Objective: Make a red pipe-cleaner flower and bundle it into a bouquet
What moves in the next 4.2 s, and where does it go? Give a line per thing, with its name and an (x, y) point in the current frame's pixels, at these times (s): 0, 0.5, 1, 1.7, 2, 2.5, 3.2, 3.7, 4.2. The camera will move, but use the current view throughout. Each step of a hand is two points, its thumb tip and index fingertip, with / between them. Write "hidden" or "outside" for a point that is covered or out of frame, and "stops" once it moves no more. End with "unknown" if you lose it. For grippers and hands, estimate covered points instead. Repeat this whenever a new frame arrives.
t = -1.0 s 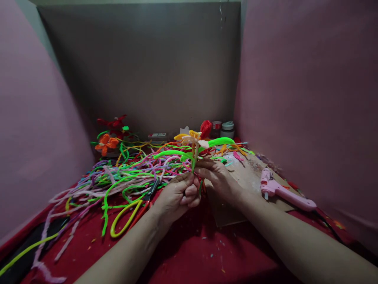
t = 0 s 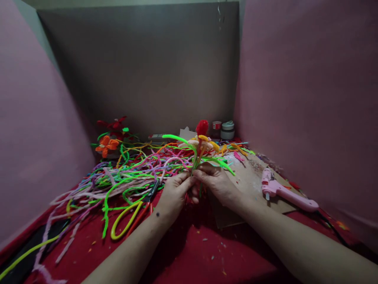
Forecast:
right hand: (195, 171)/(193, 181) (195, 171)/(195, 182) (198, 172)/(194, 183) (196, 172)/(198, 189) unknown

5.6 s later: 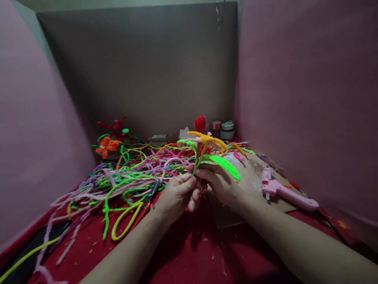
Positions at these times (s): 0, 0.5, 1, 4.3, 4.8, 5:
pipe-cleaner flower bouquet: (200, 153) (200, 157) (195, 153) (186, 173) stops
red and yellow scissors: (140, 211) (140, 211) (140, 211) hidden (183, 248) (186, 242)
right hand: (196, 171)/(194, 178) (194, 177)/(199, 181) (195, 172)/(193, 176) (200, 184)/(196, 190) (200, 184)/(196, 188) (200, 183)/(196, 183)

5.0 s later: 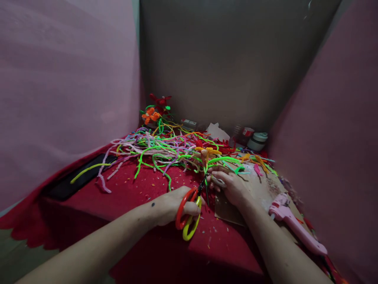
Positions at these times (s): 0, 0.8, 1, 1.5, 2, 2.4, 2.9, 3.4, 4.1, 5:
pipe-cleaner flower bouquet: (206, 160) (207, 158) (208, 158) (207, 158) (207, 161) (205, 160) (206, 161) (207, 161) (207, 162) (203, 150)
red and yellow scissors: (193, 207) (193, 202) (193, 201) (190, 197) (162, 177) (154, 175) stops
floral tape roll: (218, 182) (219, 182) (220, 182) (219, 182) (219, 185) (218, 187) (219, 190) (215, 188) hidden hidden
left hand: (199, 214)/(202, 214) (202, 208)/(203, 208) (204, 206)/(203, 209) (201, 205)/(202, 208) (163, 177)/(163, 174) (198, 176)/(205, 175) (206, 187)/(209, 184) (205, 183)/(204, 187) (206, 170)/(200, 176) (208, 164)/(206, 168)
right hand: (214, 174)/(211, 173) (213, 176)/(213, 177) (214, 176)/(214, 176) (214, 177)/(214, 177) (216, 176)/(215, 176) (215, 181)/(212, 182) (217, 184)/(214, 185) (210, 183)/(208, 179) (219, 188)/(218, 190) (208, 177)/(207, 178)

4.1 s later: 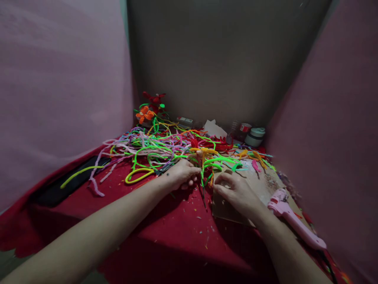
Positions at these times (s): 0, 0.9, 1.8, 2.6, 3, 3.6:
pipe-cleaner flower bouquet: (203, 160) (198, 148) (202, 149) (202, 151) (209, 148) (203, 149)
left hand: (202, 169)/(197, 175) (203, 163)/(201, 167) (209, 170)/(205, 171) (207, 165)/(203, 169) (201, 158)/(203, 154) (207, 158)/(208, 157)
right hand: (216, 186)/(215, 188) (203, 176)/(202, 177) unknown

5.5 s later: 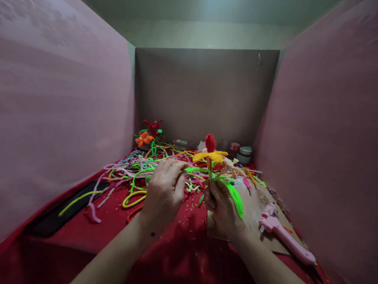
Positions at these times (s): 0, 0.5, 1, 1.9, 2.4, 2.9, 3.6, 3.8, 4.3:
pipe-cleaner flower bouquet: (210, 167) (203, 172) (208, 174) (205, 174) (204, 175) (206, 169) (204, 159) (198, 159) (199, 163)
left hand: (187, 174)/(194, 169) (203, 172)/(203, 169) (208, 173)/(205, 171) (196, 168)/(194, 169) (201, 173)/(194, 176) (202, 169)/(198, 167) (202, 170)/(201, 175) (194, 165)/(194, 169) (195, 169)/(194, 172)
right hand: (211, 182)/(211, 191) (204, 188)/(206, 198) (210, 187)/(209, 198) (211, 188)/(209, 200) (212, 190)/(214, 202) (209, 189)/(214, 196) (197, 182)/(197, 183) (208, 182)/(207, 181) (223, 168)/(223, 165)

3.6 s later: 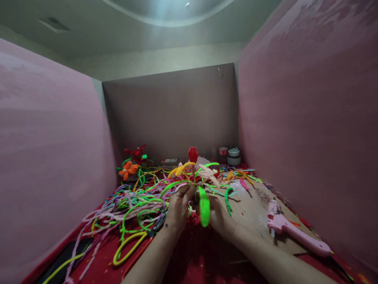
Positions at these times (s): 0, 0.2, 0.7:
left hand: (197, 188)/(198, 194) (188, 185)/(189, 190) (190, 189)/(189, 193)
right hand: (195, 204)/(195, 205) (206, 199)/(205, 199) (217, 180)/(216, 177)

